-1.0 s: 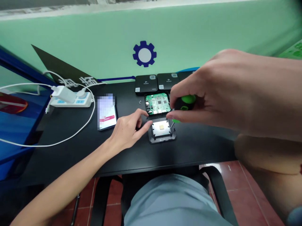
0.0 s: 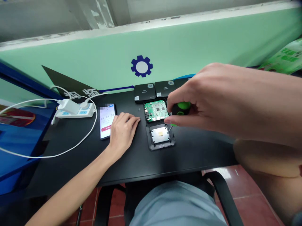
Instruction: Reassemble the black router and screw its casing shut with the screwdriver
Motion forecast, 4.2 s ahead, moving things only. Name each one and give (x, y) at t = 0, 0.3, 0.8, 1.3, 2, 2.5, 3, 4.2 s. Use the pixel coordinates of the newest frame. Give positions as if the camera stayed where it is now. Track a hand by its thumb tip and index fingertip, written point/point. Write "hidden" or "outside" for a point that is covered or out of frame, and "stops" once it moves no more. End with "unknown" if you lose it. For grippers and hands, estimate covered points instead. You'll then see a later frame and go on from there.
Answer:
green and black screwdriver: (178, 111) (176, 104) (171, 91) (172, 86) (177, 86) (176, 89) hidden (181, 112)
left hand: (138, 121)/(139, 120) (137, 119)/(137, 121) (143, 122)/(142, 125) (140, 122)/(139, 119) (138, 122)/(135, 119) (136, 122)/(134, 117) (138, 128)/(137, 123) (166, 131)/(170, 124)
right hand: (168, 123)/(200, 114) (169, 114)/(187, 111) (166, 92)/(164, 100) (166, 91)/(163, 96) (166, 94)/(169, 99) (162, 100)/(168, 100) unknown

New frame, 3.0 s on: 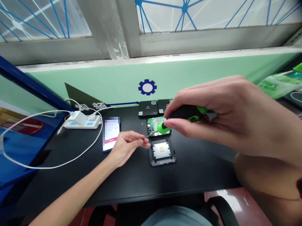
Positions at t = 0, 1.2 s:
left hand: (143, 141)/(142, 137) (168, 146)/(172, 139)

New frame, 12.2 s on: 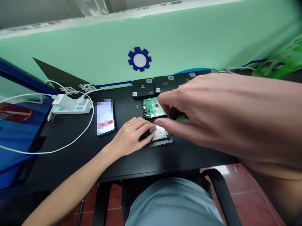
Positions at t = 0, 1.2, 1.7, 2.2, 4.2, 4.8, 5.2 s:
right hand: (174, 125)/(189, 122) (179, 127)/(183, 126) (172, 127)/(181, 124) (180, 129)/(184, 123) (182, 129)/(184, 124) (185, 128)/(186, 124) (178, 129)/(187, 125)

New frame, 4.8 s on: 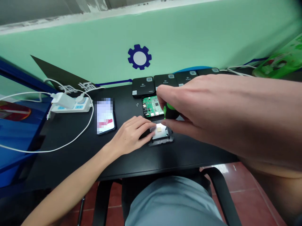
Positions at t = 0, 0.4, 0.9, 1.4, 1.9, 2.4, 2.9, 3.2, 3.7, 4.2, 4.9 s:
green and black screwdriver: (170, 113) (170, 113) (170, 114) (169, 114) (168, 113) (168, 112) (166, 111) (164, 110) (163, 110) stops
right hand: (185, 126)/(187, 122) (179, 128)/(188, 124) (183, 128)/(189, 123) (180, 129)/(188, 123) (176, 129)/(184, 122) (173, 127)/(186, 119) (169, 126)/(183, 117) (164, 126)/(173, 118) (163, 125)/(169, 117) (162, 125)/(168, 118) (160, 125)/(166, 116)

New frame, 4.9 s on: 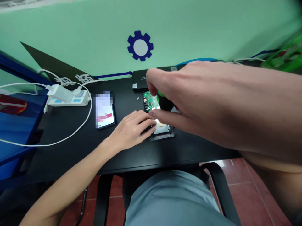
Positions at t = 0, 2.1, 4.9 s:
green and black screwdriver: (165, 102) (154, 110) (152, 105)
right hand: (163, 119)/(170, 109) (152, 122)/(147, 111) (155, 110)/(147, 108)

